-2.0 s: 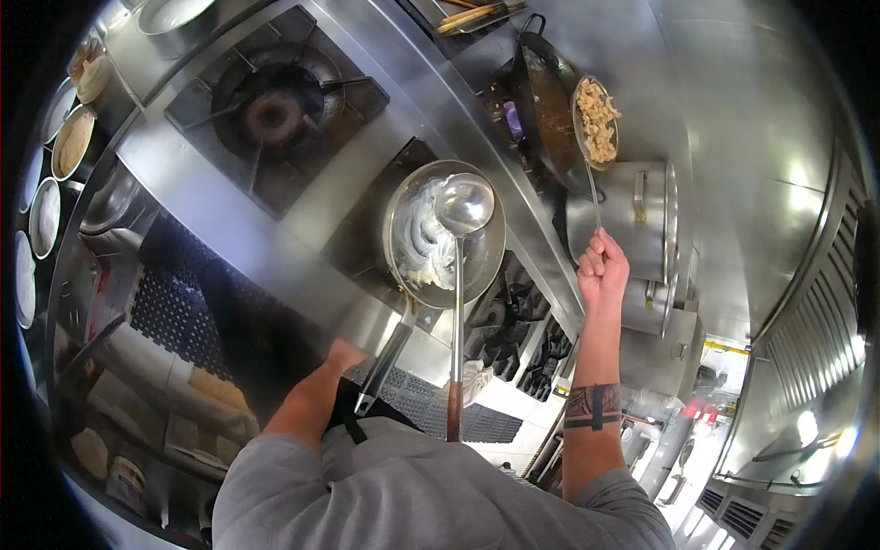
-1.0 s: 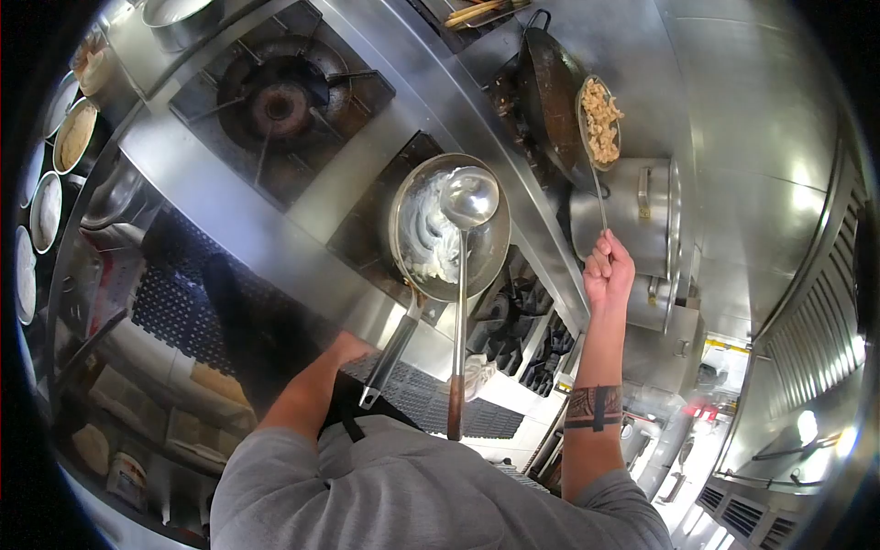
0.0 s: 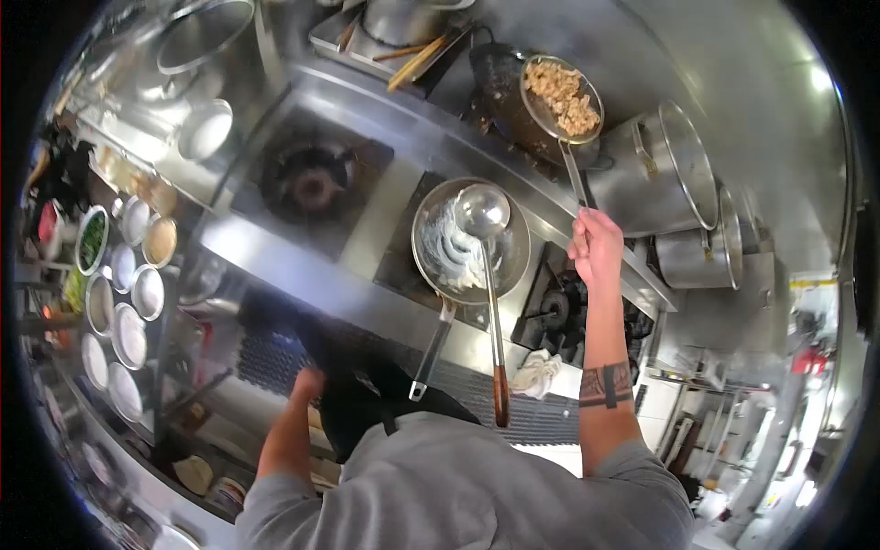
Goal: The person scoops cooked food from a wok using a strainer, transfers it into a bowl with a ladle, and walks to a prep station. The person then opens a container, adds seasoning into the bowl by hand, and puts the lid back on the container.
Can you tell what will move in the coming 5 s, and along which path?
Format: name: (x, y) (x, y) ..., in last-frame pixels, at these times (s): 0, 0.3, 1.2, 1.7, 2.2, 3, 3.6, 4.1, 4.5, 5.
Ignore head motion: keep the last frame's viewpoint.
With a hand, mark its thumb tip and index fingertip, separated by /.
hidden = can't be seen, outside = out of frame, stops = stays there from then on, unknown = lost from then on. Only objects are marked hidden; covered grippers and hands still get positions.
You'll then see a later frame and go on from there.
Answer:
wire mesh strainer: (561, 99) (575, 102) (507, 202) (477, 66) outside stops
frying pan with black handle: (470, 241) (470, 241) (470, 241) (470, 241) (470, 241) (365, 283) (273, 470) (311, 523) (337, 520) (297, 535)
long metal ladle with wooden grip: (490, 280) (490, 280) (490, 280) (490, 280) (490, 280) (439, 313) (360, 457) (401, 515) (416, 511) (347, 521)
fried meat pieces: (561, 96) (574, 98) (449, 241) (449, 241) (449, 241) (368, 310) (236, 478) (309, 541) (325, 535) outside
left hand: (324, 377)/(321, 377) (308, 387)/(307, 385) (414, 373)/(418, 356) (341, 365)/(346, 356) (367, 358)/(375, 353) (431, 425)/(426, 431) (418, 532)/(416, 534) outside (442, 545)/(441, 548) (424, 548)/(425, 549)
right hand: (585, 208)/(581, 215) (604, 239)/(599, 247) (553, 365)/(556, 361) (516, 283)/(521, 285) (463, 52)/(456, 61) (551, 400)/(548, 378) (519, 477)/(501, 478) (523, 527)/(499, 529) (533, 521)/(510, 525) (482, 513)/(456, 527)

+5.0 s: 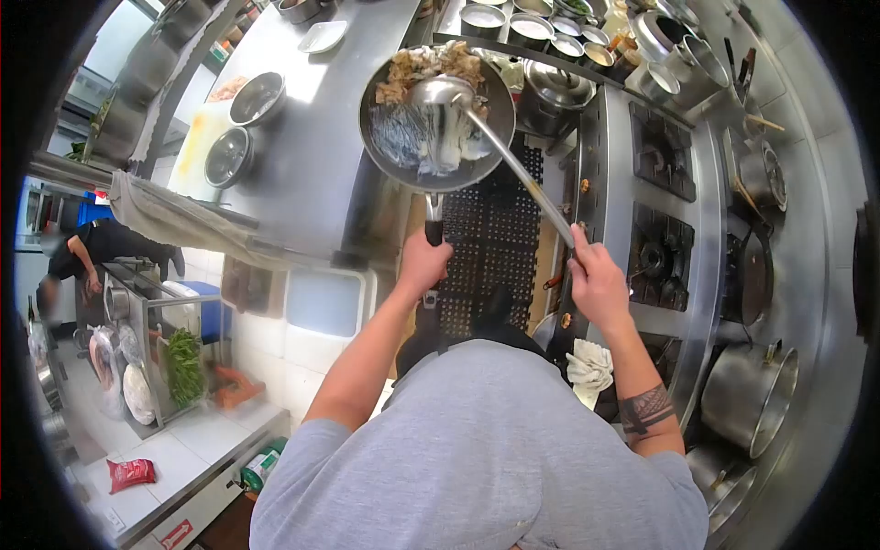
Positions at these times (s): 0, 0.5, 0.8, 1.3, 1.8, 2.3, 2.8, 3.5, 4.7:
frying pan with black handle: (437, 118) (455, 146) (461, 180) (446, 156) (435, 114) (440, 103) (455, 105) (467, 129) (482, 135)
long metal ladle with wooden grip: (506, 154) (541, 189) (536, 223) (511, 182) (499, 132) (499, 126) (517, 139) (526, 147) (542, 165)
fried meat pieces: (429, 69) (455, 142) (453, 155) (440, 114) (425, 76) (442, 74) (456, 95) (463, 87) (485, 99)
left hand: (447, 246)/(442, 249) (483, 259)/(477, 258) (488, 286)/(483, 286) (470, 261)/(466, 261) (441, 213)/(439, 213) (442, 199)/(440, 199) (467, 191)/(463, 192) (477, 227)/(473, 225) (487, 232)/(483, 229)
right hand: (577, 269)/(576, 232) (632, 276)/(620, 243) (631, 304)/(620, 270) (608, 263)/(596, 230) (576, 216)/(566, 182) (574, 192)/(563, 162) (597, 198)/(584, 171) (609, 227)/(600, 197) (632, 248)/(624, 216)

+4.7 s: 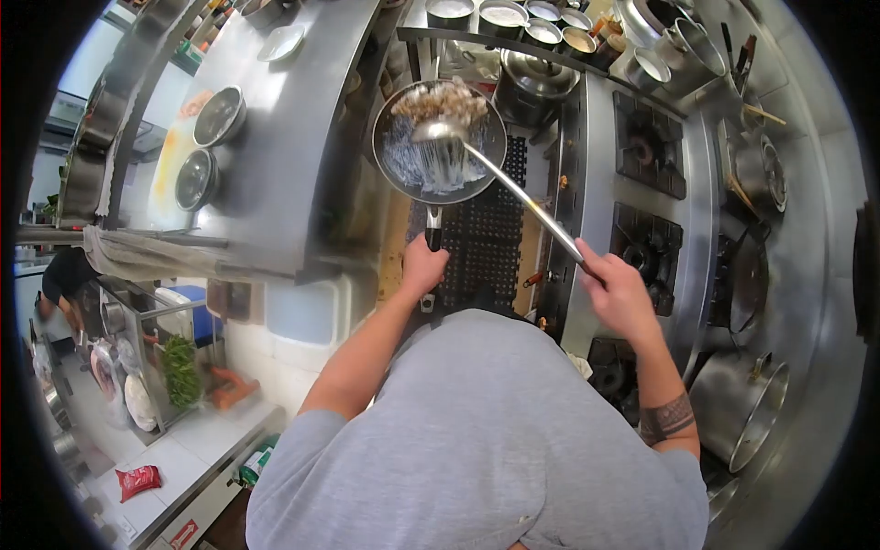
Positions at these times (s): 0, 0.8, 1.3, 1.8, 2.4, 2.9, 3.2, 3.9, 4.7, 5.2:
frying pan with black handle: (440, 142) (441, 135) (439, 160) (424, 170) (360, 114) (290, 62) (268, 47) (276, 108) (282, 122) (265, 126)
long metal ladle with wooden grip: (500, 176) (510, 184) (500, 159) (484, 205) (355, 132) (320, 63) (311, 9) (308, 11) (293, 15) (303, 4)
fried meat pieces: (440, 103) (447, 133) (443, 159) (437, 191) (313, 101) (276, 58) (266, 27) (276, 36) (281, 45) (281, 45)
left hand: (442, 250)/(439, 247) (440, 233)/(438, 233) (414, 260)/(409, 259) (408, 252)/(406, 250) (340, 218)/(336, 214) (306, 148)/(304, 151) (303, 112)/(299, 116) (334, 162)/(331, 167) (333, 196)/(332, 199) (321, 202)/(315, 206)
right hand: (592, 277)/(584, 242) (590, 267)/(578, 236) (612, 242)/(588, 208) (538, 267)/(535, 247) (425, 170)/(409, 172) (397, 66)/(378, 76) outside/(376, 2) (351, 16)/(347, 16) (359, 30)/(342, 17) (395, 23)/(378, 12)

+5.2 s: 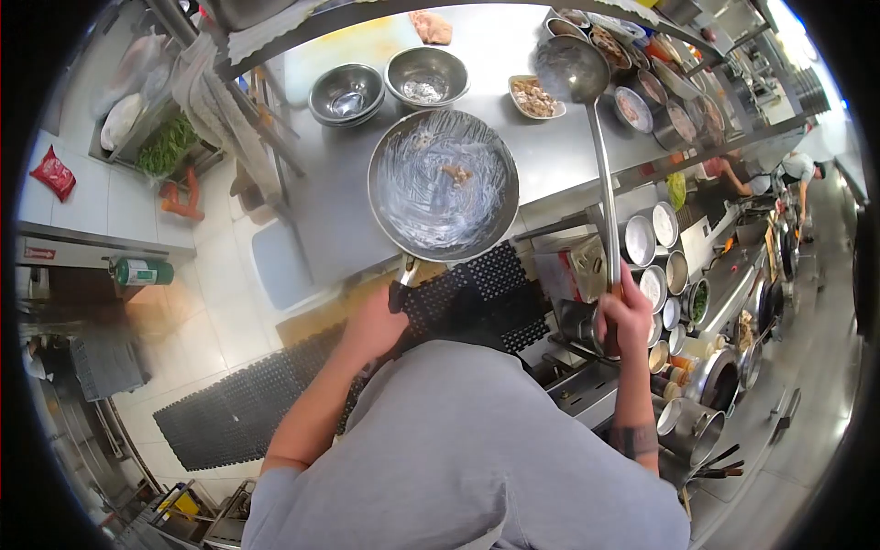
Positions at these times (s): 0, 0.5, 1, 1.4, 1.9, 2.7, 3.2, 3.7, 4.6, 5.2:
frying pan with black handle: (443, 186) (469, 181) (496, 174) (511, 169) (492, 183) (316, 313) (208, 377) (153, 456) outside outside
long metal ladle with wooden grip: (602, 159) (528, 232) (560, 262) (588, 248) (646, 206) (593, 165) (310, 329) (154, 440) outside hidden
left hand: (398, 312)/(392, 307) (389, 295)/(390, 281) (423, 284)/(419, 270) (471, 288)/(461, 278) (480, 310)/(471, 308) (362, 425)/(356, 425) (264, 452)/(261, 446) (189, 476)/(192, 476) (171, 543)/(172, 544) (194, 540)/(194, 541)
right hand: (607, 298)/(614, 258) (592, 365)/(592, 332) (604, 385)/(608, 346) (648, 342)/(639, 308) (703, 258)/(688, 251) (588, 226)/(588, 206) (378, 385)/(389, 380) (159, 427)/(161, 421) (134, 414)/(134, 409) (104, 477)/(104, 475)

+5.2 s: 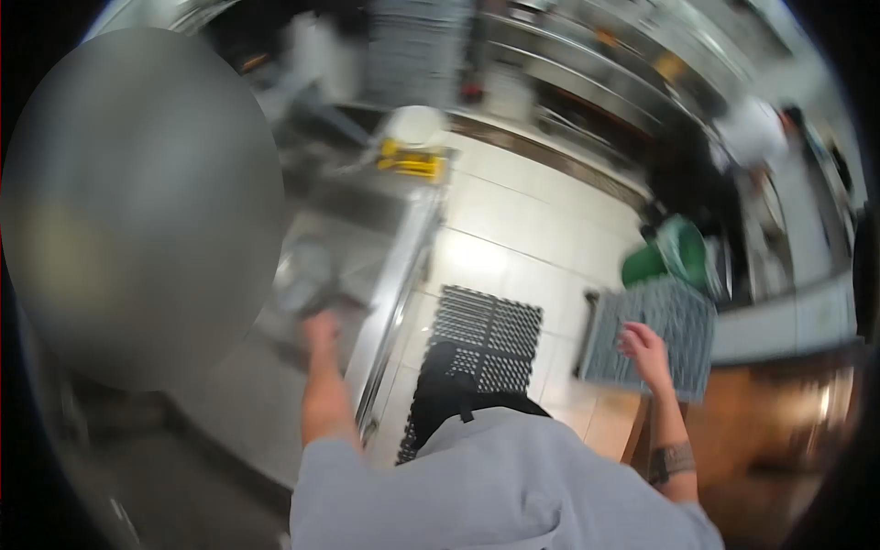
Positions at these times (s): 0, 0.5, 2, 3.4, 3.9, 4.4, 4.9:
left hand: (329, 315)/(327, 321) (316, 266)/(310, 270) outside outside outside outside unknown
right hand: (627, 339)/(624, 331) (569, 485)/(565, 488) outside unknown

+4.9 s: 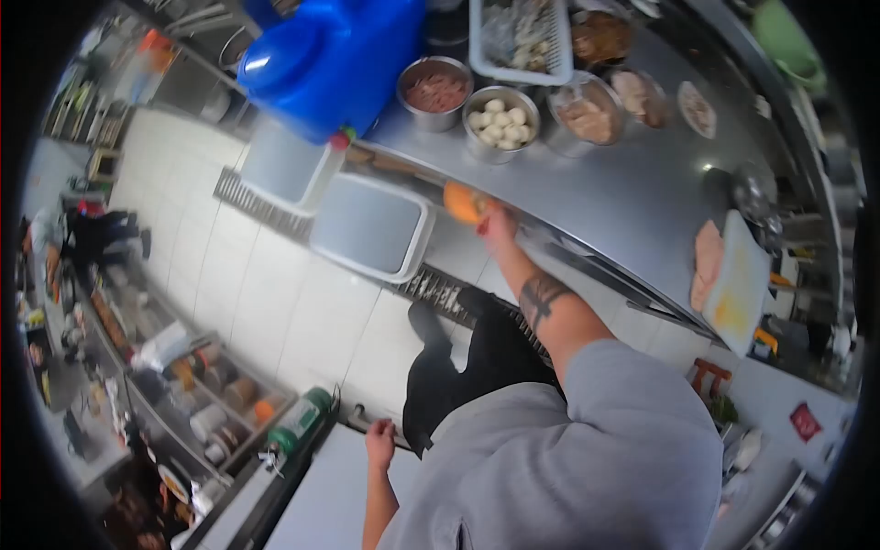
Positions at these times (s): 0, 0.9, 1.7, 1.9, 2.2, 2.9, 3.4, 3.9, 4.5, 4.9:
fried meat pieces: (697, 110) (697, 110) (694, 153) (676, 187) stops
white square bowl: (697, 110) (697, 110) (693, 152) (674, 185) stops
translucent seasoning container: (470, 206) (539, 306) (587, 313) (578, 306) (553, 312) (594, 348) (611, 262) (647, 256) (654, 252) (670, 228)
round orange lid with tape label: (463, 201) (533, 300) (571, 310) (563, 296) (558, 300) (601, 343) (705, 248) (736, 226) stops
left hand: (393, 425)/(393, 421) (453, 272)/(502, 250) (503, 281)/(524, 259) (478, 281)/(512, 259) (451, 284)/(489, 259) (500, 268)/(534, 252) (521, 221)/(554, 217) (547, 217)/(580, 214) (563, 218)/(590, 218) (576, 202)/(603, 198)
right hand: (485, 212)/(485, 212) (709, 149)/(703, 146) (699, 179)/(694, 179) (679, 216)/(675, 213) (664, 247)/(662, 231) (592, 387)/(563, 360) (689, 280)/(693, 220) (652, 288)/(643, 246) (629, 275)/(616, 257) (670, 229)/(661, 213)

